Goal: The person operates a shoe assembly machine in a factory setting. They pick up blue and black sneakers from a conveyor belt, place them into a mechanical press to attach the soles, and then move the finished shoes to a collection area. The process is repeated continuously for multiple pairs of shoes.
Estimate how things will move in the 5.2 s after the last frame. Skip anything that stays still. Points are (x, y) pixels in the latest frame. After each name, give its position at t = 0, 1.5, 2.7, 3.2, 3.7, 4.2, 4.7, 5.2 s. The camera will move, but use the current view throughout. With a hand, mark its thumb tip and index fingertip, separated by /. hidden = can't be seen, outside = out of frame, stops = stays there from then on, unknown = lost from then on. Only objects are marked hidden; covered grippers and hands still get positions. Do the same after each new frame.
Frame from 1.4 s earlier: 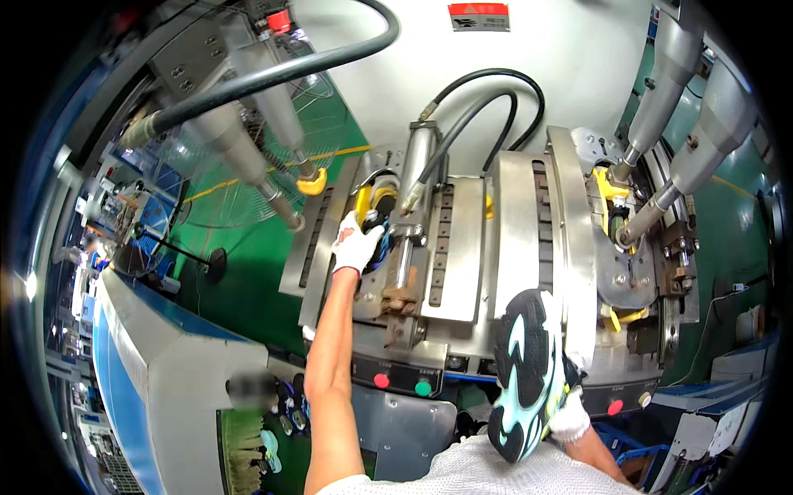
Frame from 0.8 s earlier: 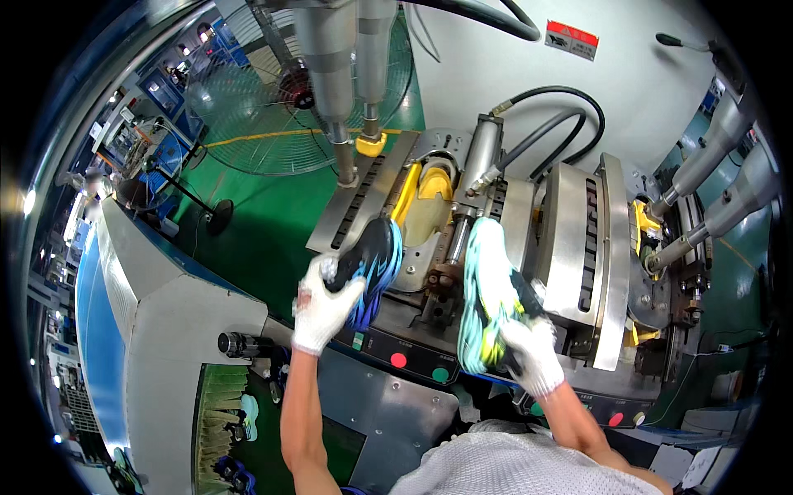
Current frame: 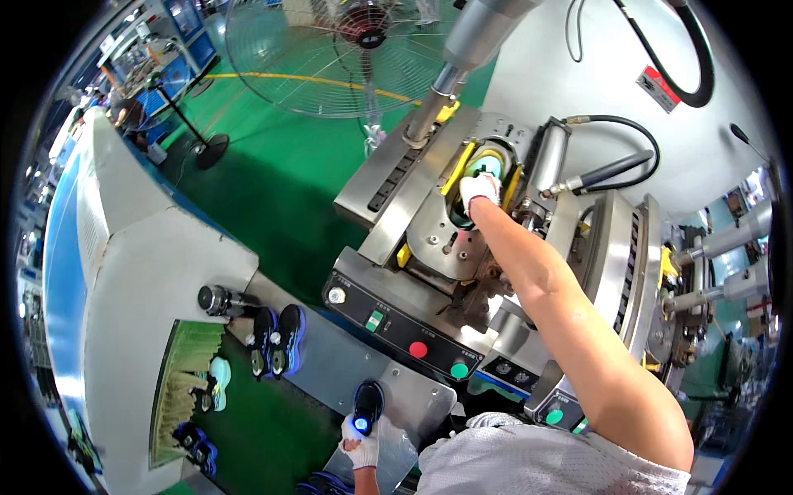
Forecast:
black and blue sneaker: (365, 410) (386, 395) outside outside stops
black and blue sneaker: (263, 343) (347, 373) outside outside stops
black and blue sneaker: (203, 458) (203, 458) (203, 458) (203, 458) (203, 458) (214, 459) (329, 449) (586, 454)
left hand: (376, 425)/(353, 417) (353, 391)/(328, 372) outside (470, 438)/(466, 430) (253, 436)/(256, 439) (211, 463)/(209, 464) (353, 458)/(351, 451) (591, 393)/(603, 359)
right hand: (470, 184)/(475, 184) (383, 407)/(389, 404) outside (545, 488)/(554, 478) (515, 460)/(527, 451) (471, 433)/(484, 418) (369, 463)/(364, 441) (579, 465)/(575, 451)

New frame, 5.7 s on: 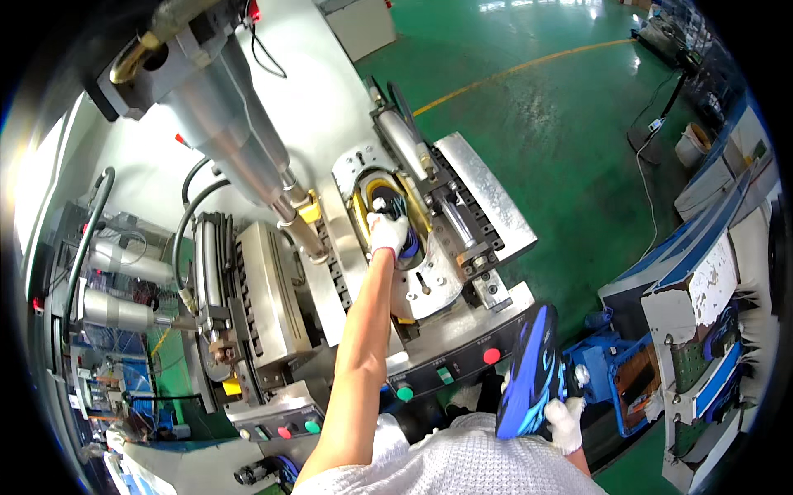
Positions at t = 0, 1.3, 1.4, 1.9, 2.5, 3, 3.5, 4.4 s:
black and blue sneaker: (283, 471) (283, 471) (283, 471) (293, 465) (413, 444) (630, 422) (734, 375) hidden
black and blue sneaker: (535, 371) (390, 213) (390, 213) (390, 213) (390, 213) hidden hidden hidden
black and blue sneaker: (395, 223) (353, 458) (349, 462) (346, 465) (413, 463) (685, 480) (722, 429) hidden
left hand: (400, 218)/(380, 218) (396, 445)/(379, 444) (391, 450)/(373, 445) (303, 466)/(294, 473) (418, 449)/(406, 445) (603, 428)/(592, 394) (702, 363)/(703, 338) outside
right hand: (548, 396)/(534, 365) (415, 373)/(393, 345) (427, 376)/(402, 351) (392, 453)/(403, 439) (435, 442)/(455, 429) (643, 452)/(650, 444) (697, 422)/(709, 425) (538, 382)/(544, 366)

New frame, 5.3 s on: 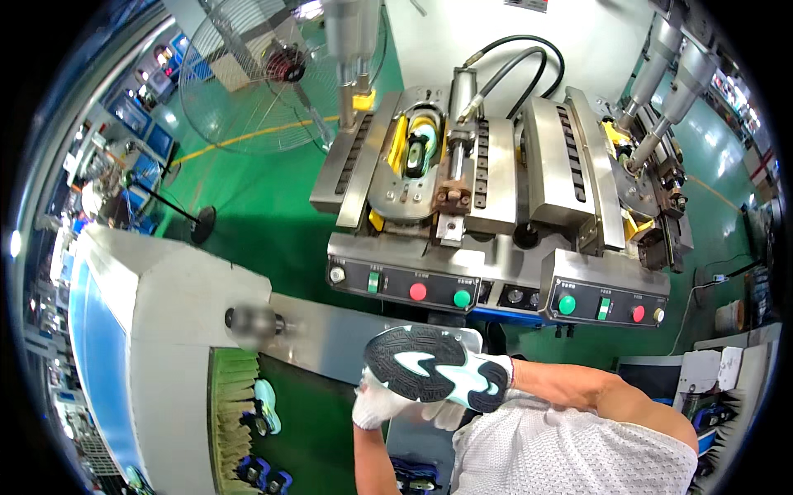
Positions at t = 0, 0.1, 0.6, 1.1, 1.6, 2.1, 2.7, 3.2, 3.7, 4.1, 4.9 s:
mint green sneaker: (419, 147) (419, 147) (407, 148) (374, 210) (359, 349) (355, 341) (358, 348) (358, 348) (358, 348) (358, 348) (352, 341)
mint green sneaker: (434, 368) (455, 335) (575, 254) (481, 190) (415, 155) (416, 149) (409, 155) (409, 155) hidden hidden hidden
mint green sneaker: outside outside outside outside outside outside outside outside (148, 490) (351, 437) (451, 361)
left hand: (423, 385)/(409, 351) (426, 328)/(415, 288) (417, 160)/(387, 152) (367, 229)/(342, 217) (368, 360)/(349, 358) (372, 356)/(345, 353) (396, 426)/(371, 431) (235, 486)/outside outside (355, 452)/(342, 446) (368, 352)/(342, 342)
right hand: (446, 357)/(422, 380) (470, 325)/(444, 346) (601, 282)/(559, 251) (496, 209)/(490, 207) (414, 147)/(413, 145) (407, 146)/(416, 142) (436, 260)/(430, 219) (500, 288)/(491, 252) (501, 369)/(500, 336) (464, 403)/(466, 372) (448, 380)/(467, 364)

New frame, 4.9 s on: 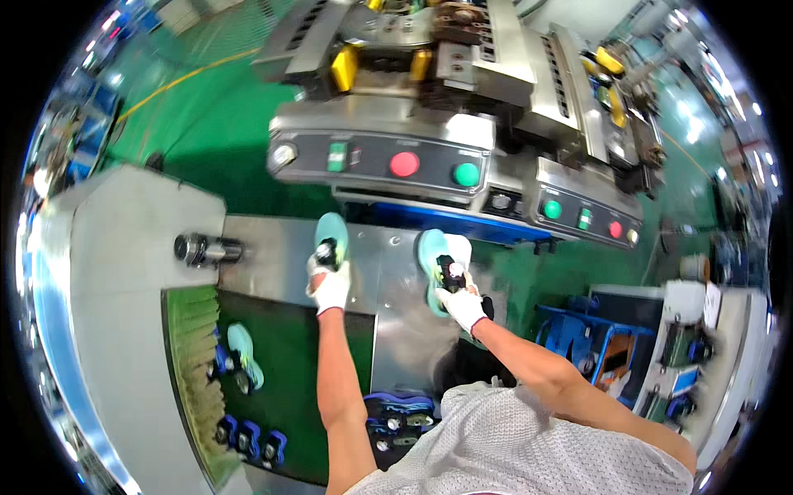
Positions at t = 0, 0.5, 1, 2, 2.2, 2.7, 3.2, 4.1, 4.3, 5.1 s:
mint green sneaker: (328, 250) (524, 297) (679, 344) hidden hidden hidden hidden (691, 356) stops
black and blue sneaker: hidden (603, 106) (603, 106) (603, 106) (603, 106) (603, 106) (603, 106) (603, 106) (568, 99) (475, 272)
mint green sneaker: (441, 270) (569, 309) (660, 410) hidden hidden hidden hidden (673, 414) stops
black and blue sneaker: (273, 449) (273, 449) (273, 449) (273, 449) (273, 449) (283, 442) (353, 363) (657, 248) (648, 260) (586, 108)
left hand: (347, 263)/(316, 253) (518, 312)/(486, 299) (668, 352)/(676, 329) (471, 304)/(456, 292) (314, 380)/(301, 379) (278, 448)/(273, 450) (377, 366)/(367, 362) (602, 113)/(577, 89) (580, 112)/(563, 98) (478, 294)/(435, 283)
right hand: (438, 292)/(456, 276) (565, 321)/(560, 314) (650, 410)/(643, 415) (600, 308)/(602, 292) (564, 306)/(568, 292) (570, 281)/(574, 274) (404, 367)/(377, 343) (658, 260)/(648, 244) (650, 274)/(641, 260) (571, 101)/(578, 110)

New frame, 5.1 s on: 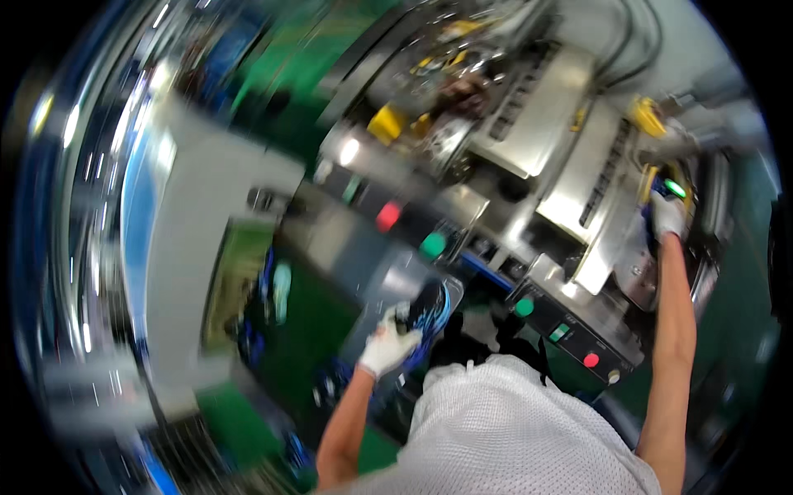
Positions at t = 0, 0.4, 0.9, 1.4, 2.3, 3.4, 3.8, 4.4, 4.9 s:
black and blue sneaker: (421, 317) (401, 294) (389, 307) (390, 292) (535, 466) outside hidden hidden hidden
mint green sneaker: (279, 292) (279, 292) (279, 292) (279, 292) hidden hidden hidden (282, 296) (325, 312)
black and blue sneaker: (345, 377) (345, 377) (345, 377) (354, 368) (458, 336) outside outside stops
left hand: (419, 334)/(397, 307) (422, 298)/(402, 298) (376, 344)/(363, 333) (360, 368)/(340, 368) (455, 351)/(447, 320) outside (524, 406)/(525, 396) (281, 289)/(269, 283) (326, 320)/(321, 309)
right hand: (646, 186)/(654, 198) (657, 185)/(669, 180) (508, 296)/(514, 254) (408, 304)/(426, 285) (522, 446)/(516, 433) outside (566, 452)/(575, 444) (478, 349)/(492, 333) (402, 326)/(421, 315)

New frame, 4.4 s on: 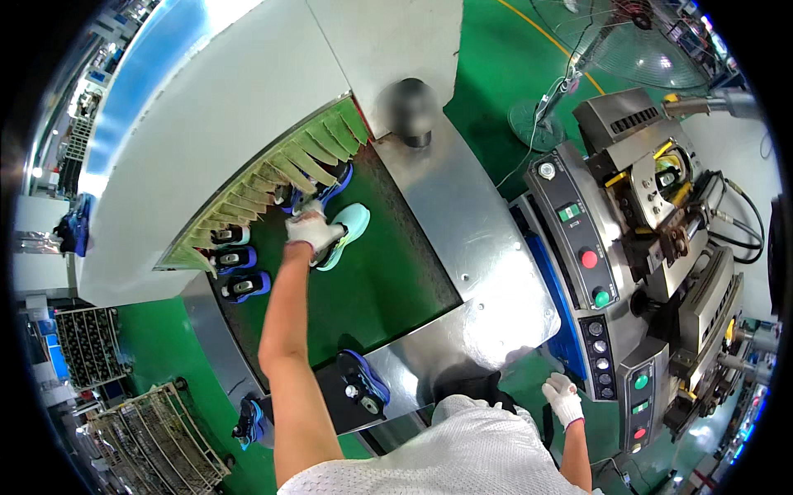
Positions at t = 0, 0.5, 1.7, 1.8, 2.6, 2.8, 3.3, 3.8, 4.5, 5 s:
mint green sneaker: (668, 173) (668, 173) (677, 163) (675, 168) (480, 239) (491, 243) (492, 241) (489, 250) stops
mint green sneaker: (339, 236) (446, 304) (686, 339) (688, 315) (647, 160) (665, 174) (680, 171) hidden hidden hidden
black and blue sneaker: (245, 286) (245, 286) (245, 286) (245, 286) (245, 286) (245, 286) (245, 286) (245, 286) (393, 321) (613, 425)
left hand: (336, 224)/(318, 206) (434, 312)/(424, 291) (674, 160)/(664, 124) (666, 169)/(659, 132) (475, 264)/(461, 236) (471, 277)/(455, 242) (470, 292)/(460, 268) (263, 295)/(238, 296) (392, 319)/(387, 312) (640, 405)/(672, 393)
right hand: (545, 388)/(555, 375) (513, 350)/(517, 339) (684, 363)/(677, 337) (685, 338)/(678, 318) (640, 156)/(642, 161) (653, 158)/(652, 161) (579, 301)/(591, 273) (574, 381)/(595, 356) (444, 371)/(459, 335) (600, 434)/(591, 420)

